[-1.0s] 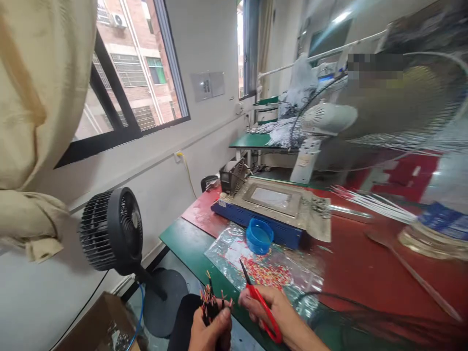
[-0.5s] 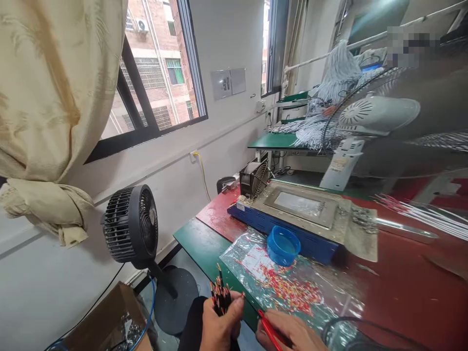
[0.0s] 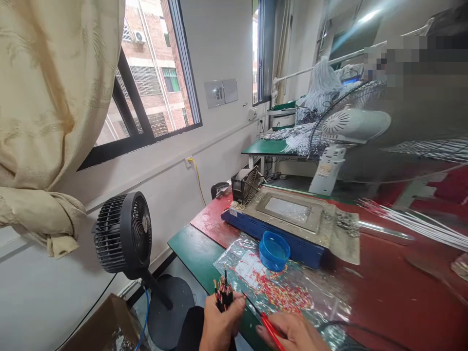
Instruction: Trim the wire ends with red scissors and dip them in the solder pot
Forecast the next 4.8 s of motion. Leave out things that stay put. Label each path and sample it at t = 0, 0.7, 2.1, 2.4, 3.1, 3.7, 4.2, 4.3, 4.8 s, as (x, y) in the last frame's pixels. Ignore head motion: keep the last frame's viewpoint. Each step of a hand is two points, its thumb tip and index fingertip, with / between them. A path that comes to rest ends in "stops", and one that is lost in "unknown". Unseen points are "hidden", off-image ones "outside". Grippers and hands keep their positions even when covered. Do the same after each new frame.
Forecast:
red-handled scissors: (268, 326) (273, 319) (274, 315) (275, 315) (275, 316) (279, 329) (279, 335) (279, 336) (275, 320)
bundle of black wires: (223, 296) (236, 317) (237, 315) (234, 315) (235, 318) (240, 329) (241, 334) (242, 336) (235, 319)
left hand: (244, 295)/(243, 300) (259, 323)/(261, 337) (256, 323)/(262, 338) (252, 320)/(258, 332) (254, 324)/(258, 337) (261, 347)/outside outside outside (254, 328)/(256, 335)
right hand: (252, 326)/(286, 343) (256, 314)/(269, 345) (261, 308)/(267, 348) unknown

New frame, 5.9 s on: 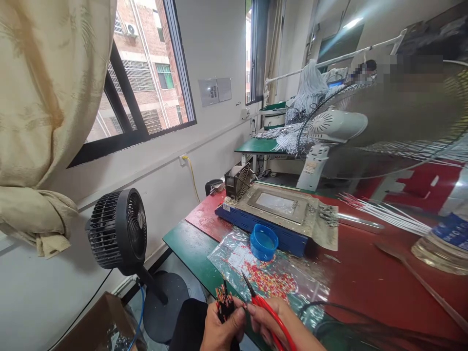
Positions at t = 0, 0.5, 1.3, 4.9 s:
red-handled scissors: (260, 303) (260, 304) (261, 300) (284, 236)
right hand: (247, 299)/(254, 331) (247, 301)/(253, 331) (247, 296)/(253, 323) (276, 230)/(278, 239)

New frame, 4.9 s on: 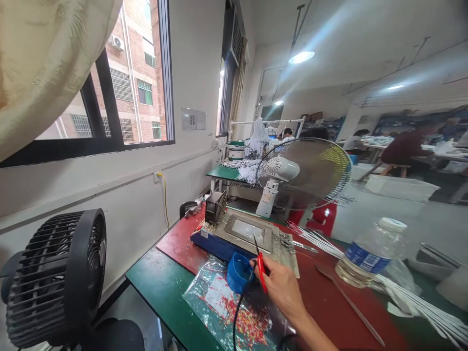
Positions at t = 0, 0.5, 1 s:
red-handled scissors: (261, 267) (264, 267) (275, 225)
single black cable: (238, 308) (242, 309) (279, 270)
right hand: (255, 261)/(255, 271) (257, 257)/(257, 267) (264, 217)/(267, 226)

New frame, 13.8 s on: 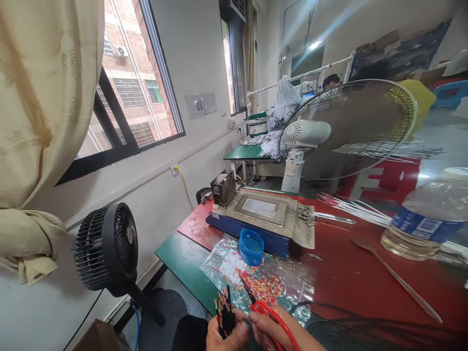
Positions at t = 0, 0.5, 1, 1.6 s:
red-handled scissors: (260, 307) (261, 307) (261, 307) (266, 299)
right hand: (249, 308)/(261, 345) (250, 306)/(262, 341) (247, 306)/(256, 337) (250, 301)/(258, 323)

